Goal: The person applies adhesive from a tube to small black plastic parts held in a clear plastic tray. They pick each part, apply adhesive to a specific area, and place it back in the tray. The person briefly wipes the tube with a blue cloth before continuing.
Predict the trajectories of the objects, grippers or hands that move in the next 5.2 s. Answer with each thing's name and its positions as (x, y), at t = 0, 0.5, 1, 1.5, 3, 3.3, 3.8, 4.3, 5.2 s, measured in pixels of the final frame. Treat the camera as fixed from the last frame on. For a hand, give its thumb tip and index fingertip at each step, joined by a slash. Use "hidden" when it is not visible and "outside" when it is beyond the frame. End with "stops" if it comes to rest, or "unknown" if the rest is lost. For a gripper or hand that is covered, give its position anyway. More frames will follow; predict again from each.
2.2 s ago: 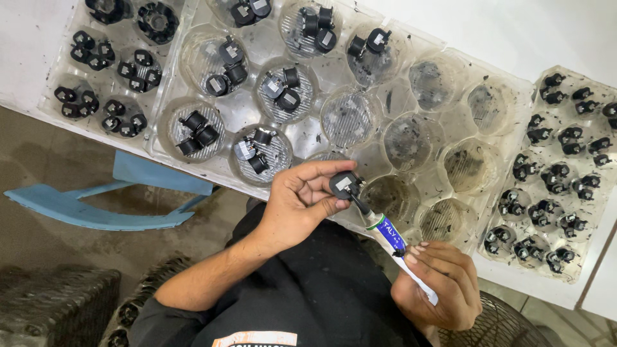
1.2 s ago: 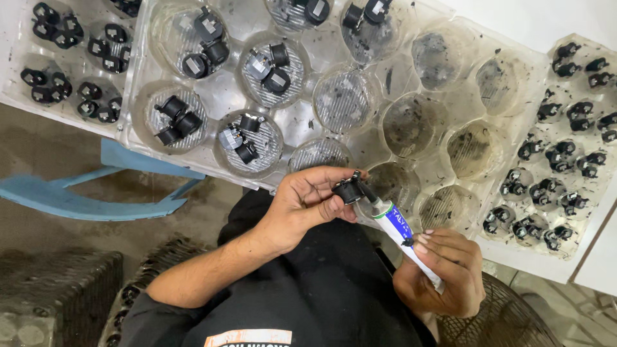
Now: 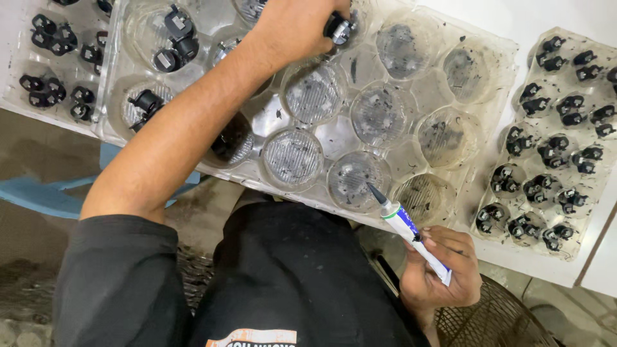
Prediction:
white and blue adhesive tube: (409, 229) (367, 237) (338, 241) (294, 219) (281, 214) (283, 212) (279, 210) (292, 210) (291, 207)
small black plastic part: hidden hidden (286, 19) (190, 145) (195, 156) (196, 155) (200, 152) (218, 164) (228, 163)
left hand: (328, 43)/(343, 14) (306, 14)/outside (300, 35)/outside (204, 163)/(206, 121) (207, 174)/(205, 134) (208, 174)/(205, 133) (210, 173)/(206, 131) (213, 179)/(242, 151) (217, 172)/(249, 154)
right hand: (409, 233)/(431, 241) (368, 242)/(385, 252) (335, 251)/(353, 253) (299, 222)/(312, 219) (291, 219)/(290, 220) (289, 222)/(292, 219) (285, 214)/(288, 217) (292, 214)/(304, 218) (293, 208)/(300, 212)

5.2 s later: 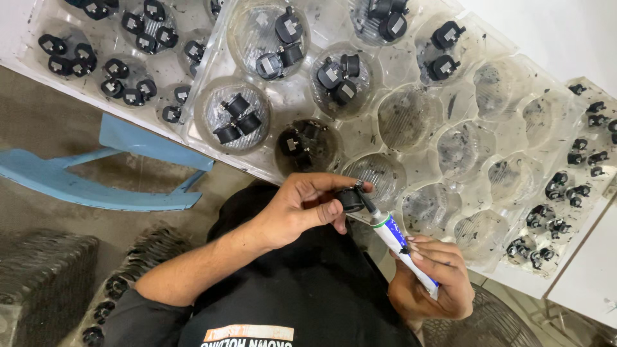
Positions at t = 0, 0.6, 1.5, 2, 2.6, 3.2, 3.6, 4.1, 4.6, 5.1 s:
white and blue adhesive tube: (398, 245) (501, 245) (514, 234) (501, 239) (458, 259) (436, 255) (436, 257) (437, 252) (442, 248) (442, 245)
small black plastic part: (350, 199) (429, 73) hidden hidden (422, 51) stops
small black plastic part: (446, 35) (446, 35) (464, 72) (476, 95) (418, 198) (402, 198) (400, 196) (396, 187) (406, 202) (402, 197)
left hand: (341, 207)/(361, 187) (426, 90)/(436, 57) (458, 44)/(454, 16) (486, 111)/(494, 76) (412, 211)/(440, 179) (387, 212)/(417, 177) (390, 215)/(416, 175) (387, 207)/(409, 166) (402, 217)/(414, 188) (398, 210)/(411, 186)
right hand: (394, 243)/(415, 254) (492, 247)/(522, 262) (507, 234)/(533, 242) (503, 250)/(519, 247) (454, 258)/(483, 273) (437, 261)/(460, 268) (437, 263)/(460, 268) (437, 259)/(461, 262) (441, 252)/(466, 261) (440, 248)/(466, 257)

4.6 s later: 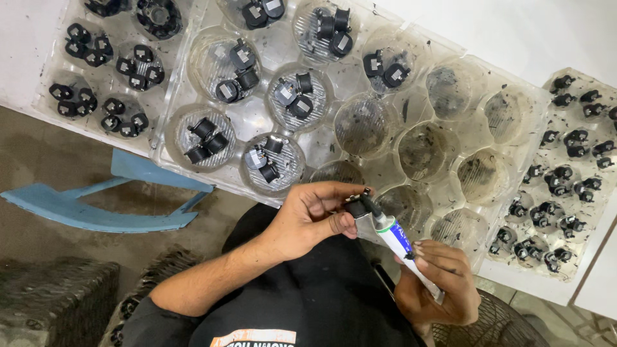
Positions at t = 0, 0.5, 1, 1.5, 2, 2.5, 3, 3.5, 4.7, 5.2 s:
white and blue adhesive tube: (402, 248) (401, 245) (413, 244) (449, 256) (449, 255) (402, 221) (301, 238) (238, 281) outside outside
small black plastic part: (359, 204) (356, 200) (358, 194) (400, 31) (387, 43) (388, 35) (388, 35) (388, 35) hidden hidden
left hand: (352, 218)/(367, 191) (349, 213)/(366, 189) (350, 202)/(363, 177) (393, 31)/(414, 17) (379, 38)/(391, 38) (252, 132)/(262, 110) (103, 189)/(88, 176) (123, 214)/(111, 204) outside unknown
right hand: (404, 253)/(423, 259) (402, 249)/(421, 255) (413, 249)/(437, 255) (445, 258)/(470, 269) (445, 259)/(469, 269) (399, 229)/(420, 236) (301, 246)/(316, 247) (245, 285)/(250, 287) outside outside

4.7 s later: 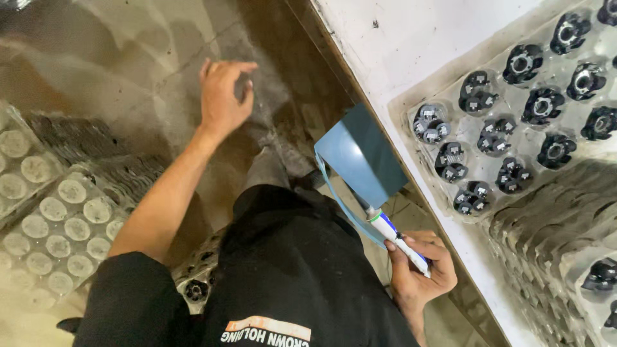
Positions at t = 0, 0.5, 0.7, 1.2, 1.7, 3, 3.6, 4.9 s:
white and blue adhesive tube: (393, 236) (319, 98) (313, 61) outside outside outside outside outside
right hand: (391, 238)/(409, 243) (319, 105)/(334, 100) (309, 69)/(325, 62) outside outside outside outside outside

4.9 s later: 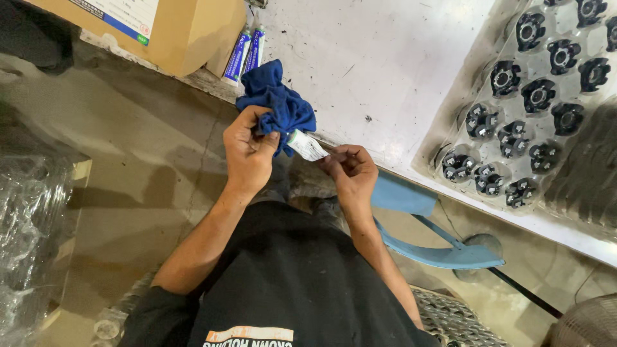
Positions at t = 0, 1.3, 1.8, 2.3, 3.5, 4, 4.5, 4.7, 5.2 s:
white and blue adhesive tube: (308, 147) (295, 170) (305, 175) (303, 178) (310, 188) (316, 199) (313, 196) (318, 197) (324, 198)
blue cloth: (276, 102) (287, 126) (292, 133) (294, 135) (307, 147) (307, 145) (302, 141) (302, 140) (309, 144)
left hand: (278, 128)/(276, 124) (280, 132)/(280, 129) (286, 141)/(286, 136) (287, 139)/(287, 136) (302, 153)/(302, 148) (308, 167)/(306, 159) (305, 160)/(303, 151) (308, 164)/(308, 155) (310, 164)/(310, 153)
right hand: (330, 159)/(336, 150) (307, 199)/(317, 178) (315, 204)/(314, 201) (317, 196)/(305, 205) (319, 206)/(309, 214) (319, 214)/(311, 220) (322, 214)/(311, 217) (318, 214)/(310, 221) (339, 208)/(317, 221)

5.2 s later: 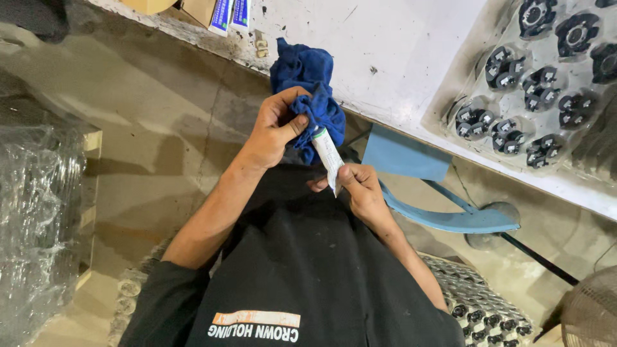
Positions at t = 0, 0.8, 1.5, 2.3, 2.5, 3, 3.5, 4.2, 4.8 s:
white and blue adhesive tube: (328, 157) (324, 158) (322, 159) (311, 153) (311, 146) (314, 150) (318, 172) (323, 146) (329, 142)
blue cloth: (308, 96) (304, 96) (304, 98) (300, 88) (296, 86) (296, 85) (311, 113) (285, 87) (283, 113)
left hand: (311, 119)/(310, 106) (309, 119)/(310, 108) (298, 111)/(302, 98) (285, 88)/(295, 87) (283, 88)/(289, 85) (289, 92)/(296, 81) (296, 102)/(311, 98) (286, 116)/(281, 104) (294, 118)/(290, 114)
right hand: (343, 167)/(320, 181) (329, 174)/(315, 182) (332, 182)/(321, 172) (318, 204)/(319, 199) (319, 188)/(317, 186) (324, 192)/(316, 182) (314, 227)/(309, 206) (346, 167)/(334, 143) (337, 154)/(348, 136)

